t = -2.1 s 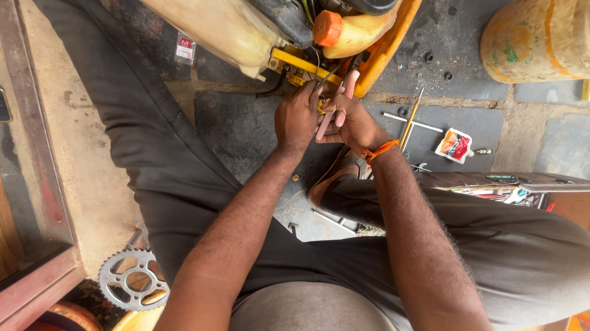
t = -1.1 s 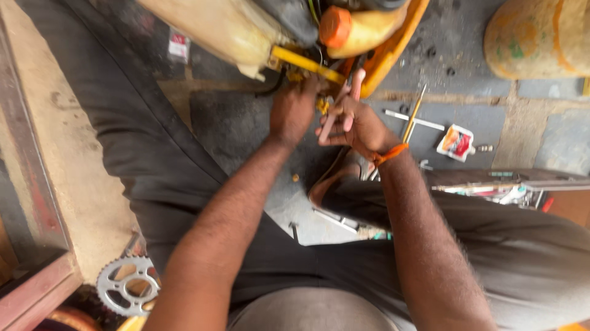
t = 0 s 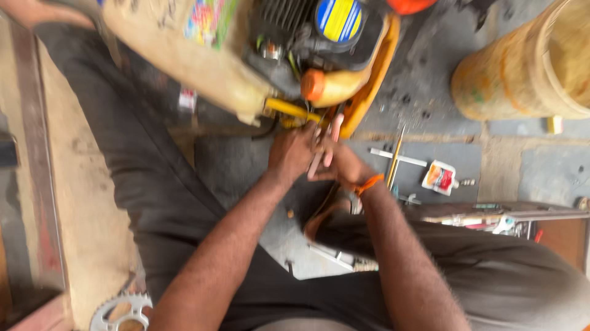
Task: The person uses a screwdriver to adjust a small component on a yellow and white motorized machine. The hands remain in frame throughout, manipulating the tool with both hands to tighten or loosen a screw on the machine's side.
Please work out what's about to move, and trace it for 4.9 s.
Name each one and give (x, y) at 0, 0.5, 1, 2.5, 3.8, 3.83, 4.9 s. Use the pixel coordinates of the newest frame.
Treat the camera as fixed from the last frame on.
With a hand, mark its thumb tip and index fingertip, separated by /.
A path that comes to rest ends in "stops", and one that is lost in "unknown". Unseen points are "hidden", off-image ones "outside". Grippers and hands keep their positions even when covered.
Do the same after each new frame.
pink-handled pliers: (330, 136) (328, 134) (328, 135) (326, 134) (329, 139) (329, 139) (337, 120)
left hand: (326, 136)/(311, 131) (322, 131)/(311, 129) (313, 134)/(308, 127) (310, 118)/(305, 122) (307, 140)/(306, 135) (307, 140)/(306, 135) (340, 115)/(333, 119)
right hand: (322, 138)/(311, 146) (320, 139)/(310, 145) (315, 141)/(309, 144) (315, 140)/(304, 146) (318, 143)/(308, 149) (317, 144)/(308, 150) (313, 150)/(308, 144)

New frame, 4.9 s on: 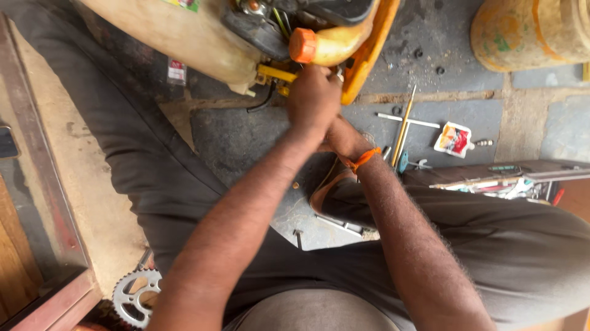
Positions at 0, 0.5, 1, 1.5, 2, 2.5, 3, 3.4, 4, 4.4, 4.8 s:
pink-handled pliers: (339, 81) (330, 98) (332, 103) (333, 104) (334, 103) (333, 103) (334, 102) (337, 100) (329, 97) stops
small steel wrench: hidden (318, 74) (310, 88) (315, 90) (318, 94) (320, 92) (319, 85) (309, 86) (291, 86) (309, 95) (313, 88)
left hand: (342, 75)/(335, 80) (323, 77)/(317, 84) (306, 99)/(309, 98) (311, 101)/(312, 93) (311, 108)/(312, 100) (324, 110)/(313, 98) (323, 93)/(316, 95) (340, 77)/(331, 90) (289, 97)/(289, 106) (304, 111)/(302, 112) (313, 103)/(310, 97)
right hand: (315, 116)/(310, 110) (314, 113)/(309, 112) (318, 113)/(311, 121) (321, 115)/(311, 120) (321, 111)/(311, 115) (317, 117)/(312, 118) (323, 110)/(315, 121) (321, 111)/(310, 124) (317, 100)/(305, 113) (318, 99)/(306, 112) (319, 106)/(310, 115)

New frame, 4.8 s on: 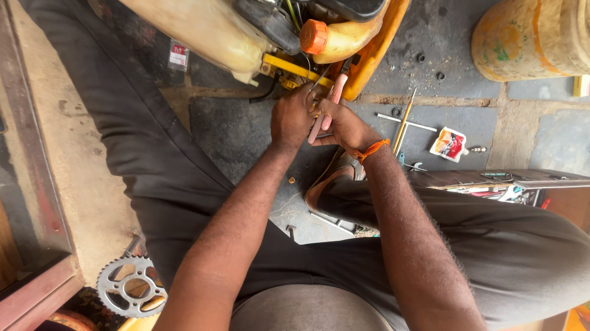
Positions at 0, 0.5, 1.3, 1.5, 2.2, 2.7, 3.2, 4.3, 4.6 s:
left hand: (315, 99)/(312, 93) (311, 96)/(309, 86) (310, 97)/(310, 90) (317, 92)/(317, 91) (334, 64)/(333, 82) (307, 86)/(306, 84) (314, 96)/(310, 88) (321, 86)/(318, 88) (335, 72)/(334, 78)
right hand: (321, 101)/(311, 111) (320, 106)/(311, 113) (335, 106)/(325, 116) (329, 108)/(319, 113) (324, 104)/(311, 113) (322, 104)/(313, 112) (324, 109)/(316, 112) (330, 108)/(319, 118) (334, 100)/(324, 114)

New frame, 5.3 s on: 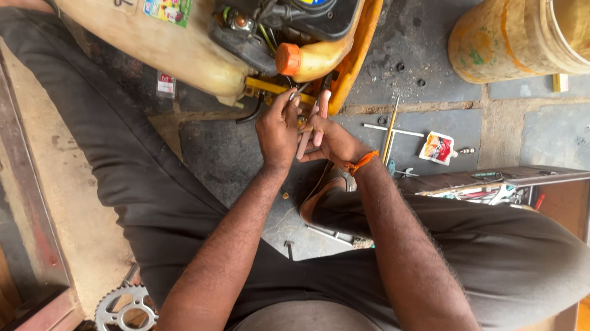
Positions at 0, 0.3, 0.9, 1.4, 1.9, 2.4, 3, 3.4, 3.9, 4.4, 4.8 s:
small steel wrench: (298, 92) (301, 94) (300, 97) (300, 99) (303, 100) (302, 96) (304, 91) (294, 96) (282, 102) (290, 100) (293, 101)
left hand: (296, 102)/(295, 91) (302, 104)/(299, 91) (322, 95)/(316, 85) (298, 108)/(292, 104) (298, 113)/(296, 104) (295, 113)/(294, 104) (302, 103)/(302, 90) (313, 96)/(302, 86) (281, 112)/(272, 104) (281, 117)/(285, 116) (282, 117)/(281, 114)
right hand: (312, 119)/(311, 135) (310, 124)/(299, 130) stops

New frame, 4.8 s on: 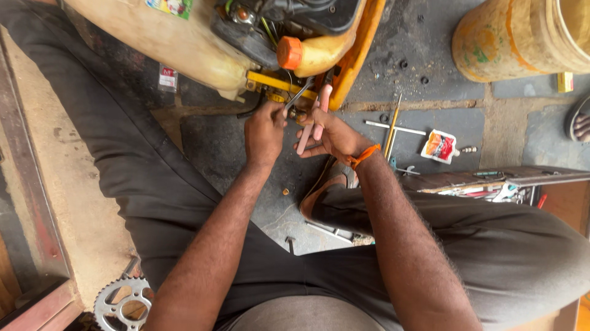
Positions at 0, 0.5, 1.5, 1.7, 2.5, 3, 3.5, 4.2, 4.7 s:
small steel wrench: (296, 97) (302, 92) (308, 89) (309, 88) (305, 98) (308, 102) (310, 100) (309, 101) (298, 120)
left hand: (284, 113)/(284, 111) (298, 100)/(295, 96) (317, 78)/(321, 86) (304, 89)/(311, 92) (294, 106)/(304, 103) (297, 115)/(305, 110) (300, 113)/(308, 105) (302, 110)/(307, 109) (327, 74)/(325, 86)
right hand: (316, 108)/(305, 126) (309, 116)/(299, 124) (308, 118)/(295, 124) (312, 112)/(309, 133) (310, 119)/(301, 126) (315, 119)/(306, 127) (316, 122)/(308, 131) (320, 115)/(303, 126) (311, 120)/(301, 125)

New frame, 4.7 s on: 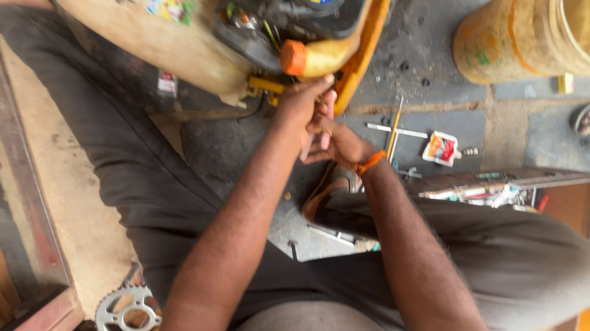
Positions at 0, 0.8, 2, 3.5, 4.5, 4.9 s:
pink-handled pliers: (326, 112) (321, 111) (324, 123) (500, 80) (513, 61) (520, 52)
small steel wrench: (299, 124) (284, 150) hidden hidden (292, 146) (281, 146)
left hand: (329, 78)/(327, 89) (278, 156)/(279, 149) (324, 73)/(331, 76) (324, 80)/(316, 75) (292, 159)/(280, 148) (286, 159)/(275, 155)
right hand: (313, 124)/(303, 129) (316, 117)/(307, 123) (313, 133)/(309, 151) (553, 80)/(493, 108) (565, 59)/(515, 65) (551, 47)/(509, 63)

